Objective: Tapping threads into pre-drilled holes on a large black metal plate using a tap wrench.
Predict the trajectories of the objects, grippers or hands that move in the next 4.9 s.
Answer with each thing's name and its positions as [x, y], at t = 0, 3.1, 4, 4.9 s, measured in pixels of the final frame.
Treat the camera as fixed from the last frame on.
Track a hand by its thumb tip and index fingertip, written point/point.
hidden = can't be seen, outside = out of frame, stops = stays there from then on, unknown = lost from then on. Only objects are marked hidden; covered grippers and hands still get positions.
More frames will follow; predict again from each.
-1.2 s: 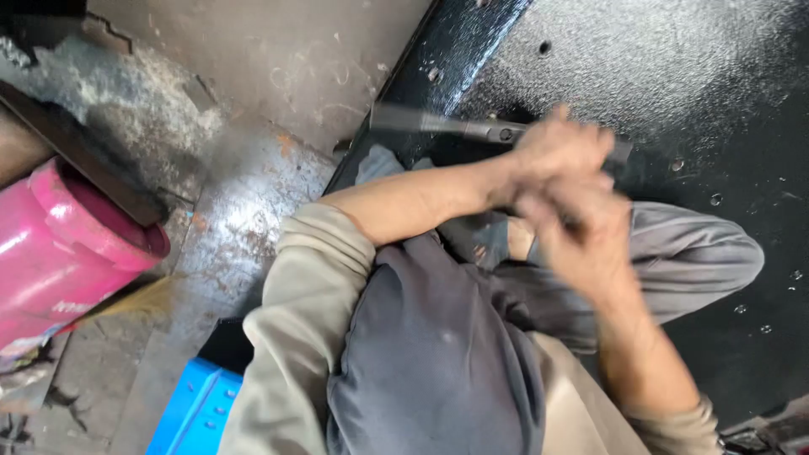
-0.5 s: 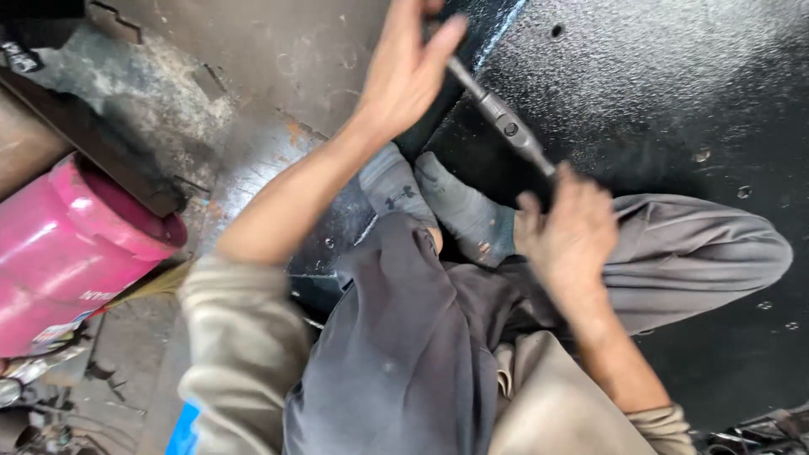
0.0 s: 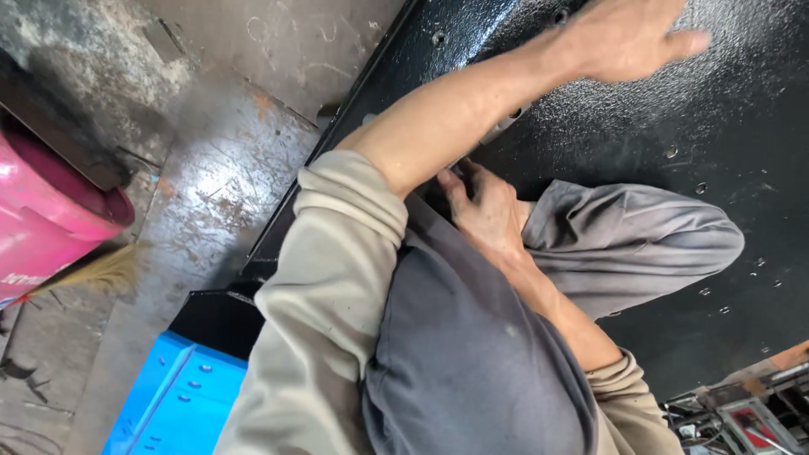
steel tap wrench with tap: [511, 114] [526, 120] [523, 120] [531, 118]
right hand: [446, 178]/[455, 164] outside/[513, 9] [460, 225]/[469, 182] [513, 140]/[552, 107]

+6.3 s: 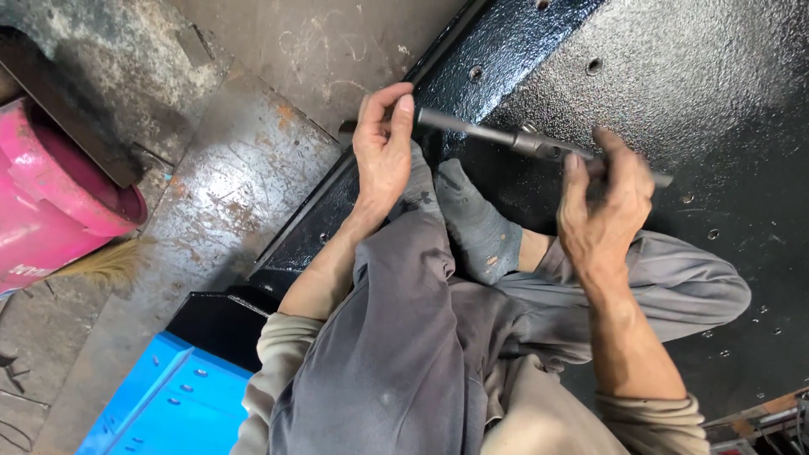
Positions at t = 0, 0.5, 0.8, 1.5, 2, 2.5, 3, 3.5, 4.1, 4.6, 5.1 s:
steel tap wrench with tap: [554, 149] [544, 132] [550, 149] [570, 125] [559, 153] [570, 141] [567, 134] [567, 194] [653, 330] outside [744, 230]
left hand: [408, 99]/[410, 87] [469, 177]/[469, 173] [364, 84]/[375, 79] [494, 158]/[493, 145] [502, 159]/[503, 152] [497, 159]/[497, 143] [542, 217]/[534, 199] [501, 171]/[497, 123] [625, 277]/[689, 258] [500, 165]/[501, 143] [411, 145]/[401, 122]
right hand: [570, 161]/[603, 127] [543, 143]/[583, 67] [546, 153]/[544, 138] [567, 159]/[545, 119] [549, 165]/[557, 108] [575, 170]/[545, 153] [545, 127]/[571, 125] [559, 203]/[575, 178] [609, 307]/[623, 292] [795, 286]/outside [726, 231]/[744, 233]

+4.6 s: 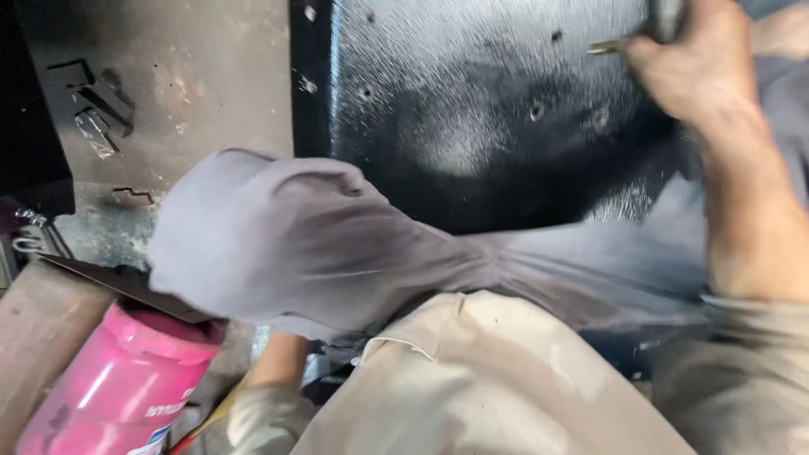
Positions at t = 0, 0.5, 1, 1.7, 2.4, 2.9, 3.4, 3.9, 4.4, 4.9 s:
steel tap wrench with tap: [670, 23] [603, 37] [584, 44] [576, 63] [584, 41] [584, 62] [565, 52] [596, 45] [616, 29] [568, 55]
left hand: [287, 142]/[276, 129] [290, 175]/[276, 166] [291, 60]/[275, 49] [450, 60]/[472, 73] [532, 124]/[522, 140] outside outside [638, 150]/[632, 128] [504, 126]/[514, 116] [685, 97]/[666, 85]
right hand: [631, 44]/[650, 23] [587, 51]/[607, 39] [571, 45]/[585, 35] [584, 68]/[568, 61] [569, 9]/[612, 19] [580, 61]/[591, 52] [537, 65]/[566, 55] [554, 146]/[535, 149] [604, 17]/outside [516, 135]/[509, 125]

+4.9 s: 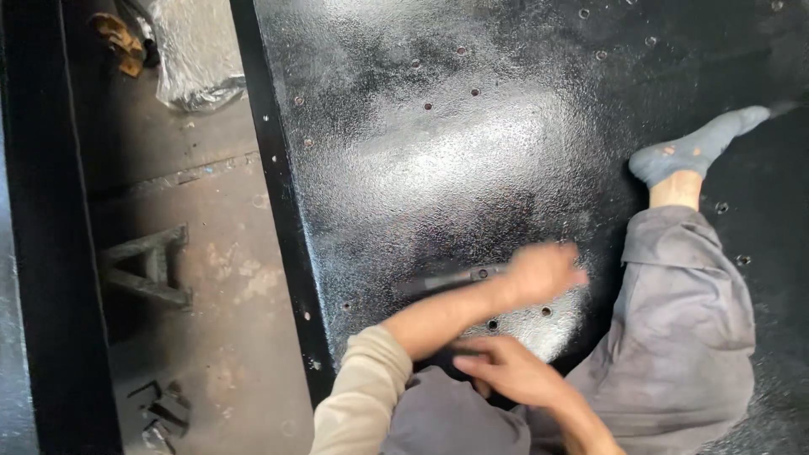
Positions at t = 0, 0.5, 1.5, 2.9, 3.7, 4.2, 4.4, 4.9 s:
steel tap wrench with tap: [482, 274] [480, 275] [479, 278] [471, 265] [477, 261] [467, 268] [461, 272] [478, 275]
left hand: [577, 277]/[562, 269] [420, 241]/[422, 235] [436, 328]/[443, 327] [433, 301]/[440, 285] [550, 363]/[534, 341] [404, 265]/[405, 256] [391, 191]/[396, 192] [496, 164]/[481, 168]
right hand: [459, 357]/[457, 344] [564, 288]/[570, 278] [618, 283]/[601, 279] [542, 295]/[542, 281] [594, 308]/[580, 319] [597, 309]/[584, 308] [609, 309]/[587, 305] [530, 325]/[516, 323]

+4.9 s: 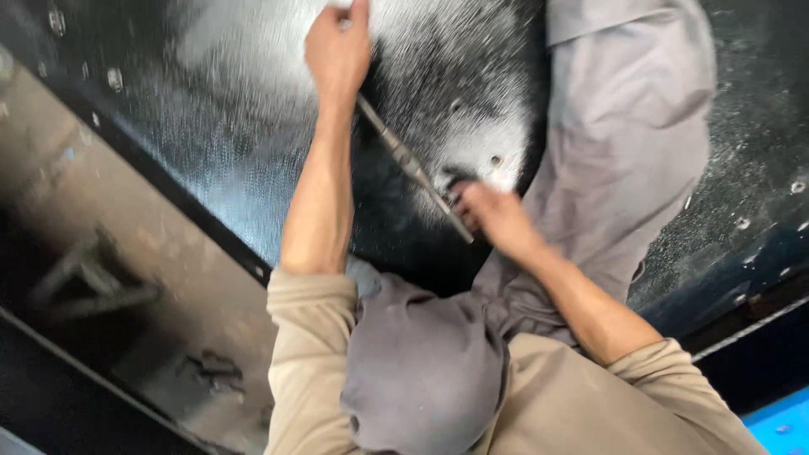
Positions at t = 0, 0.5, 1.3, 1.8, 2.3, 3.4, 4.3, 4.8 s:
steel tap wrench with tap: [407, 161] [410, 170] [417, 170] [423, 170] [410, 173] [413, 167] [400, 183] [415, 165]
left hand: [364, 4]/[353, 17] [538, 168]/[530, 163] unknown
right hand: [475, 197]/[463, 197] [389, 258]/[383, 247] [447, 287]/[449, 290] [394, 171]/[375, 148] [440, 198]/[450, 162] [402, 186]/[416, 147] [419, 186]/[400, 158] [401, 175]/[409, 141]

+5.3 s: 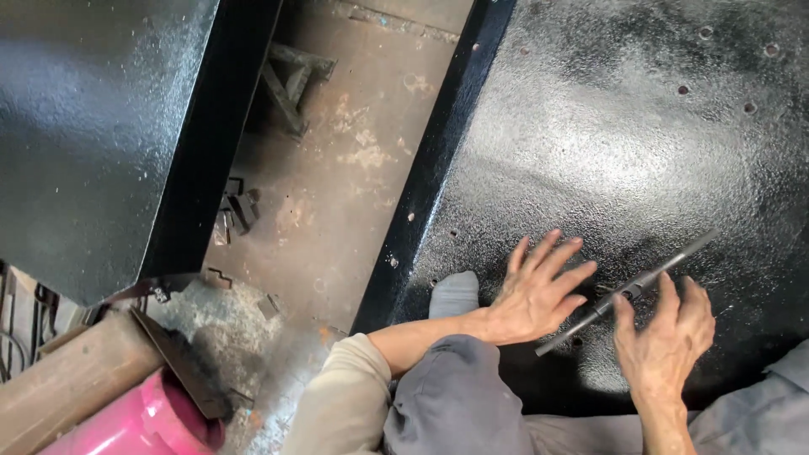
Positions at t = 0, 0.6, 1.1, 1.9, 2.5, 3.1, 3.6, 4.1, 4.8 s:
steel tap wrench with tap: [627, 292] [617, 299] [641, 347] [596, 353] [617, 354] [588, 351] [598, 357] [605, 350] [596, 351]
left hand: [579, 299]/[589, 261] [559, 297]/[562, 291] [514, 285]/[514, 283] [467, 240]/[465, 235] [537, 379]/[529, 363] [514, 351]/[505, 349] [582, 293]/[566, 296] [523, 366]/[517, 371] [638, 328]/[630, 325]
right hand: [617, 301]/[662, 273] [607, 304]/[618, 285] [621, 339]/[639, 335] [584, 356]/[594, 338] [595, 326]/[592, 338] [606, 359]/[593, 339] [571, 335]/[586, 344] [592, 347]/[653, 338] [587, 337]/[590, 338]

